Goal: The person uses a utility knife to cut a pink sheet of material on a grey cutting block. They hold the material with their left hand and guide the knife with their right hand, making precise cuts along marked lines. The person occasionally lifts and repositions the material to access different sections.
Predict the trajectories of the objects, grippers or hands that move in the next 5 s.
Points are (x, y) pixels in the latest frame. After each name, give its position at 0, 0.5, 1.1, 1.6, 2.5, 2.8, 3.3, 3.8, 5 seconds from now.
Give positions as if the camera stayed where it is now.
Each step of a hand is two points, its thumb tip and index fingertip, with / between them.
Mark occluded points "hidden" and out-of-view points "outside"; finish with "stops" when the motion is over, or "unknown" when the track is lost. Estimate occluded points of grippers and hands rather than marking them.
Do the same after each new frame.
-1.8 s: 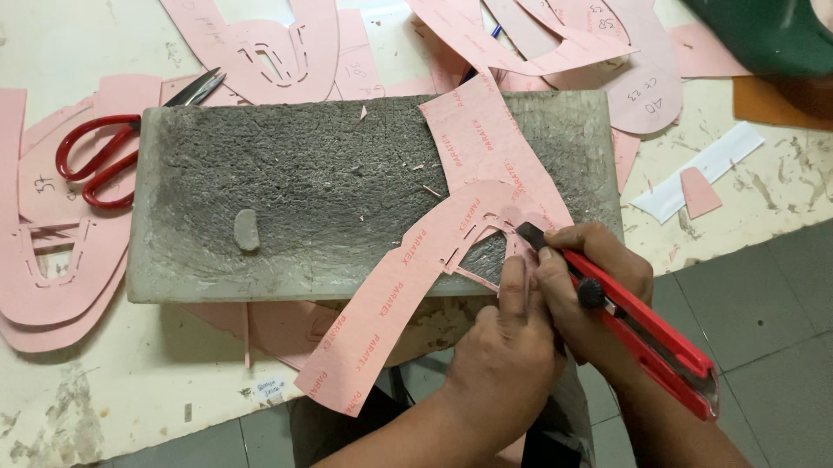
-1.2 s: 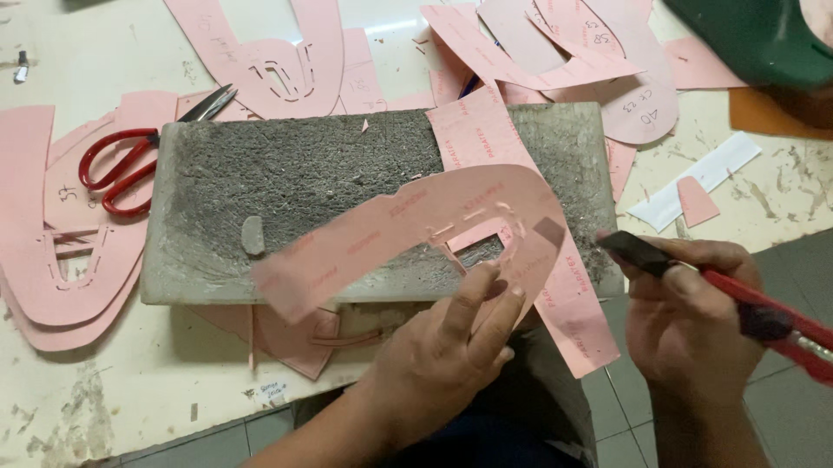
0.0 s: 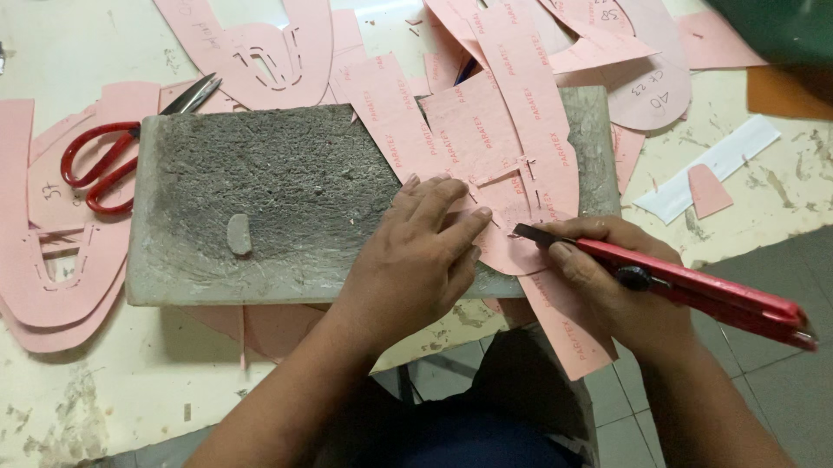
red utility knife: (664, 282) (676, 270) (713, 331) (531, 392) (575, 277) (595, 282) (583, 281) (578, 274) (573, 242)
pink U-shaped pattern piece with slots: (501, 175) (501, 171) (531, 146) (504, 132) (545, 217) (545, 214) (545, 212) (547, 209) (545, 223)
left hand: (478, 252)/(482, 212) (456, 217)/(395, 146) (478, 206)/(491, 178) (462, 194)/(473, 167) (502, 210)/(490, 172) (493, 216)/(500, 200) (480, 221)/(496, 200) (478, 222)/(498, 200) (482, 221)/(470, 191)
right hand: (561, 252)/(556, 232) (570, 248)/(565, 231) (616, 279)/(617, 259) (523, 366)/(521, 328) (578, 308)/(566, 269) (567, 312)/(561, 276) (561, 312)/(557, 270) (563, 301)/(554, 259) (560, 262)/(570, 226)

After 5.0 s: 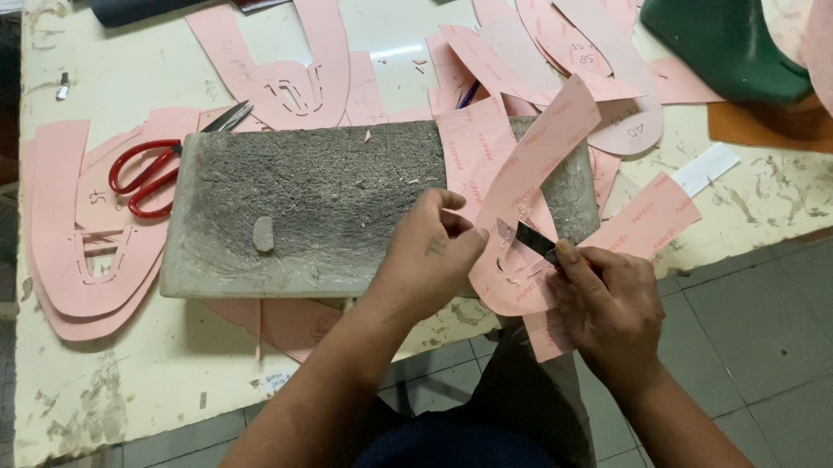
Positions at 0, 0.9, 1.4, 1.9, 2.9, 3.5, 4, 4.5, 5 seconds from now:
red utility knife: (562, 256) (538, 334) (546, 337) (558, 340) (557, 326) (536, 320) (537, 321) (519, 312) (516, 311)
pink U-shaped pattern piece with slots: (536, 237) (468, 171) (481, 195) (478, 188) (505, 172) (517, 180) (517, 179) (511, 176) (507, 178)
left hand: (479, 235)/(468, 209) (476, 232)/(481, 225) (474, 234)/(478, 231) (471, 235)/(477, 231) (468, 234)/(472, 224) (467, 229)/(476, 219) (472, 224)/(481, 220) (468, 222)/(476, 219) (465, 219)/(476, 213)
right hand: (552, 275)/(558, 240) (542, 296)/(524, 248) (552, 293)/(525, 247) (544, 292)/(517, 247) (553, 303)/(543, 256) (516, 290)/(502, 237) (517, 285)/(501, 240) (508, 287)/(495, 241) (505, 283)/(492, 241)

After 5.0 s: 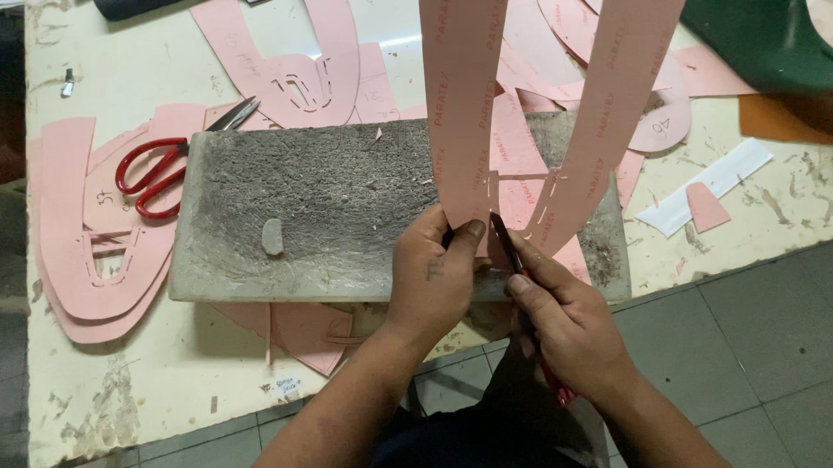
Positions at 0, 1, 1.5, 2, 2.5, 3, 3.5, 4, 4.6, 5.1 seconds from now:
red utility knife: (530, 312) (529, 305) (618, 350) (568, 411) (566, 424) (557, 435) (555, 444) hidden hidden (549, 389)
pink U-shaped pattern piece with slots: (523, 175) (524, 176) (512, 180) (589, 250) (586, 257) (575, 273) (577, 284) (586, 301) (598, 306) (508, 207)
left hand: (479, 218)/(489, 212) (480, 220)/(490, 214) (458, 224)/(476, 224) (508, 284)/(532, 286) (508, 289)/(532, 296) (496, 295)/(525, 291) (492, 305)/(522, 299) (497, 312)/(527, 306) (504, 315)/(537, 317) (471, 288)/(492, 278)
right hand: (519, 284)/(505, 240) (514, 289)/(505, 240) (652, 293)/(618, 269) (559, 336)/(540, 307) (545, 326)/(536, 315) (535, 329)/(523, 326) (534, 325)/(519, 319) (529, 335)/(515, 326) (536, 338)/(523, 328) (576, 313)/(553, 312)

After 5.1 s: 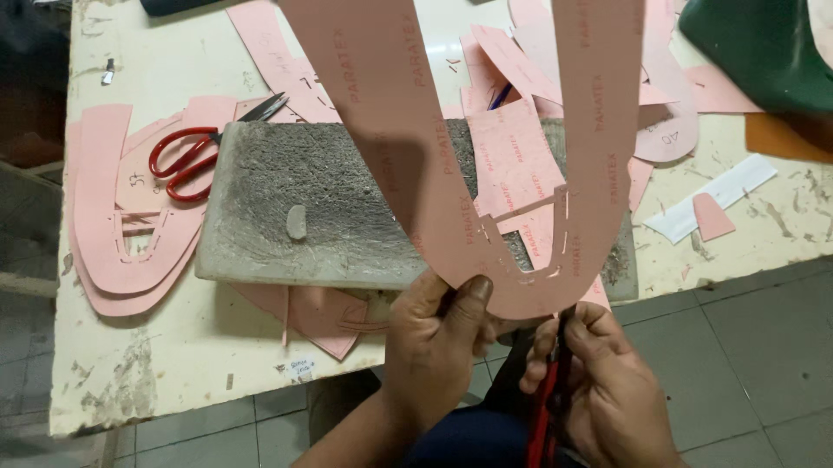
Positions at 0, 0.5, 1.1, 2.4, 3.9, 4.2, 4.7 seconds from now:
red utility knife: (552, 390) (553, 378) hidden hidden (609, 392) stops
pink U-shaped pattern piece with slots: (521, 208) (575, 252) (602, 288) (610, 300) (582, 297) (581, 299) (581, 304)
left hand: (482, 284)/(501, 276) (466, 272)/(488, 233) (512, 275)/(526, 248) (521, 282)/(515, 217) (509, 273)/(518, 235) (509, 274)/(519, 237) (509, 278)/(521, 242)
right hand: (581, 317)/(558, 315) (579, 301)/(555, 289) (567, 311)/(545, 280) (568, 272)/(541, 275) (551, 279)/(537, 275) (552, 281)/(541, 278) (548, 287)/(530, 281)

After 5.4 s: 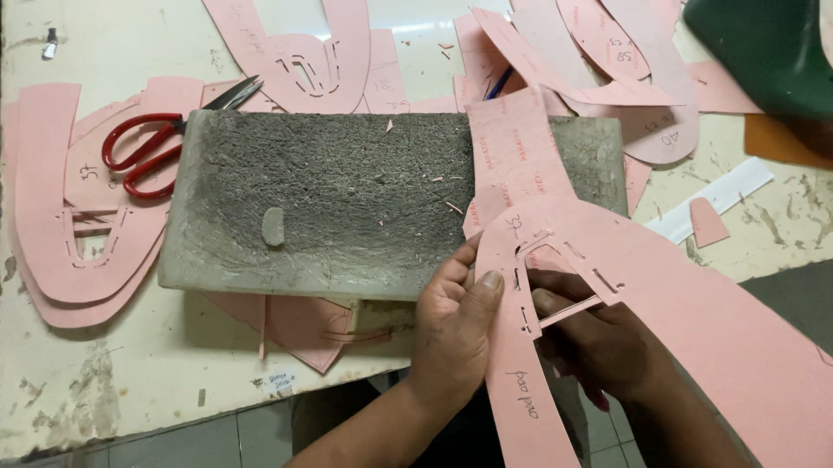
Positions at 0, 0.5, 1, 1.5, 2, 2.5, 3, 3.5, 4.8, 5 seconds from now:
red utility knife: (591, 387) (562, 370) (563, 408) (574, 398) (586, 389) (636, 328) (631, 367) (619, 385) hidden hidden
pink U-shaped pattern piece with slots: (578, 307) (573, 312) (586, 314) (588, 328) (480, 210) (500, 253) (603, 379) (577, 396) (591, 340) (588, 351)
left hand: (493, 270)/(501, 234) (490, 283)/(481, 227) (510, 309)/(517, 263) (507, 317)/(516, 259) (451, 283)/(434, 237) (510, 338)/(520, 300) (521, 377)/(551, 334) (498, 319)/(553, 347) (503, 320)/(516, 305) (501, 314)/(513, 309)
right hand: (548, 294)/(522, 288) (572, 311)/(553, 289) (557, 320)/(534, 306) (549, 330)/(542, 344) (637, 286)/(608, 292) (760, 242)/(708, 237) (738, 217)/(697, 228) (705, 219)/(654, 222) (543, 326)/(529, 330) (552, 334)/(532, 331)

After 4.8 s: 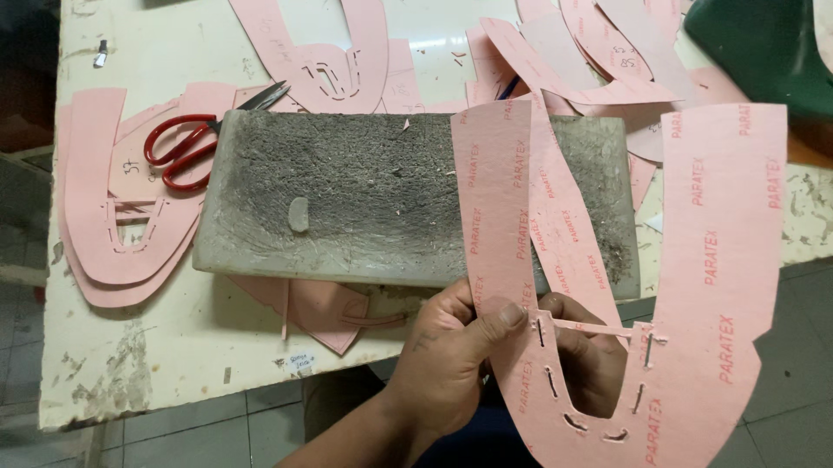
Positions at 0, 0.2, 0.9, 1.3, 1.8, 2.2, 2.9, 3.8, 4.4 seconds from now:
red utility knife: hidden hidden hidden (546, 404) (551, 397) (618, 290) (582, 297) (575, 287) (574, 287)
pink U-shaped pattern piece with slots: (599, 329) (596, 340) (566, 302) (496, 242) (474, 240) (525, 251) (522, 263) stops
long pink offcut strip: (553, 208) (553, 208) (553, 208) (528, 196) (575, 217) (521, 185) stops
left hand: (512, 310)/(525, 297) (511, 304)/(522, 301) (487, 290)/(507, 284) (424, 254)/(438, 241) (412, 249)/(428, 246) (481, 261)/(472, 239) (490, 270)/(495, 251) (537, 358)/(546, 301) (543, 356)/(548, 301)
right hand: (552, 322)/(538, 327) (561, 328)/(541, 327) (532, 322)/(511, 318) (540, 352)/(536, 325) (553, 383)/(547, 347) (618, 332)/(617, 287) (583, 324)/(586, 292) (579, 316)/(577, 283) (577, 318)/(576, 285)

